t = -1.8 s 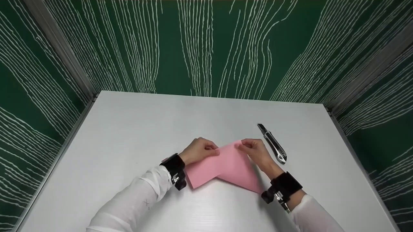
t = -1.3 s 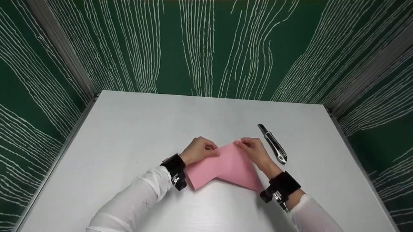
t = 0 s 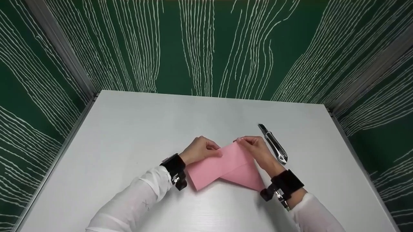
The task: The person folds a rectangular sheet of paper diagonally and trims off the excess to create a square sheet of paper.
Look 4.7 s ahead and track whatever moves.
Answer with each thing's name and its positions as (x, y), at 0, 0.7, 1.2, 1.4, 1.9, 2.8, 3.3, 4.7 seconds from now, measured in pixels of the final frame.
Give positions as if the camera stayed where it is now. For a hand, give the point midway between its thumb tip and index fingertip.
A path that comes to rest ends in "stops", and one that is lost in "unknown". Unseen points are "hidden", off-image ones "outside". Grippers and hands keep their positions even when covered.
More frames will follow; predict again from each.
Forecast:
pink sheet of paper: (228, 166) (232, 163) (237, 162) (238, 162) (238, 162) (236, 163) (236, 163) (231, 166)
left hand: (230, 152) (220, 153) (214, 153) (214, 152) (212, 148) (210, 148) (209, 150) (223, 152)
right hand: (245, 139) (249, 137) (255, 137) (257, 137) (259, 138) (257, 140) (257, 140) (251, 141)

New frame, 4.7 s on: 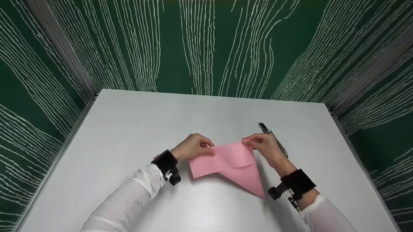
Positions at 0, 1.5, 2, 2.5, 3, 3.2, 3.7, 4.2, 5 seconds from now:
pink sheet of paper: (231, 164) (238, 163) (234, 164) (235, 164) (226, 160) (224, 156) (222, 149) stops
silver and black utility knife: (274, 140) (274, 140) (274, 140) (274, 140) (274, 140) (274, 140) (274, 140) (274, 140) (288, 138)
left hand: (223, 151) (218, 148) (209, 141) (205, 137) (205, 133) (210, 135) (232, 161) stops
right hand: (251, 140) (258, 139) (260, 143) (259, 145) (257, 148) (256, 151) (253, 154) (256, 152) (281, 141)

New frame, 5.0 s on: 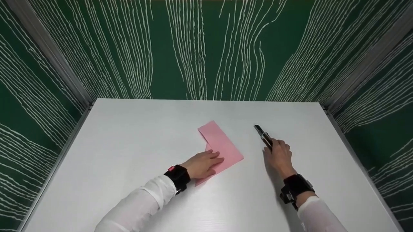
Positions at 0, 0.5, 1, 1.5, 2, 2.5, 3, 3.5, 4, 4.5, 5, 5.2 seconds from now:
silver and black utility knife: (268, 142) (267, 143) (265, 146) (262, 144) (262, 153) (262, 160) (262, 166) (256, 163) stops
left hand: (227, 164) (227, 164) (227, 165) (231, 164) (231, 167) (231, 163) (230, 162) (233, 165) (236, 167) stops
right hand: (276, 142) (278, 145) (274, 148) (267, 145) (267, 149) (269, 159) (270, 165) (264, 162) stops

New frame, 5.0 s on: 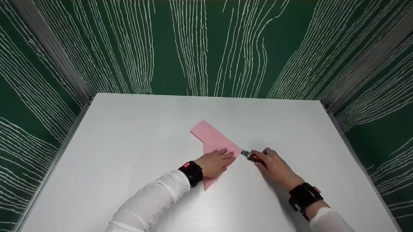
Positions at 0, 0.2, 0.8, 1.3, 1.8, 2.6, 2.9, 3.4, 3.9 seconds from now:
pink sheet of paper: (216, 146) (216, 146) (216, 146) (217, 147) (218, 149) (220, 152) (221, 154) (222, 159) (223, 161)

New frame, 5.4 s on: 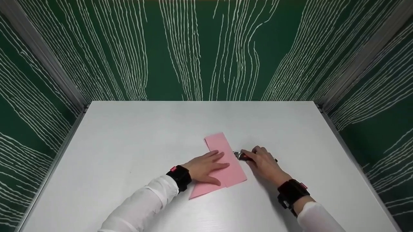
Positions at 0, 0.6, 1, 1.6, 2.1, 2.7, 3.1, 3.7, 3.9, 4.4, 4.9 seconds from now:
silver and black utility knife: (248, 157) (248, 155) (248, 155) (248, 154) (247, 153) (246, 151) (245, 147) (243, 141) stops
right hand: (253, 155) (253, 153) (253, 153) (252, 152) (252, 152) (251, 149) (250, 145) (248, 140) stops

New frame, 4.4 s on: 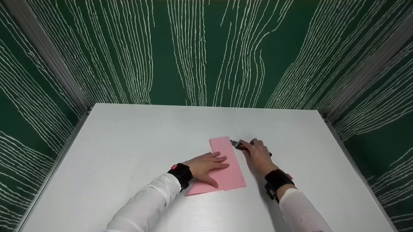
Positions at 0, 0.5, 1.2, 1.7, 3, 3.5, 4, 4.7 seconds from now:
silver and black utility knife: (246, 147) (246, 146) (252, 145) (255, 144) (258, 144) (266, 145) stops
right hand: (250, 145) (250, 145) (257, 142) (262, 142) (264, 141) (273, 145) stops

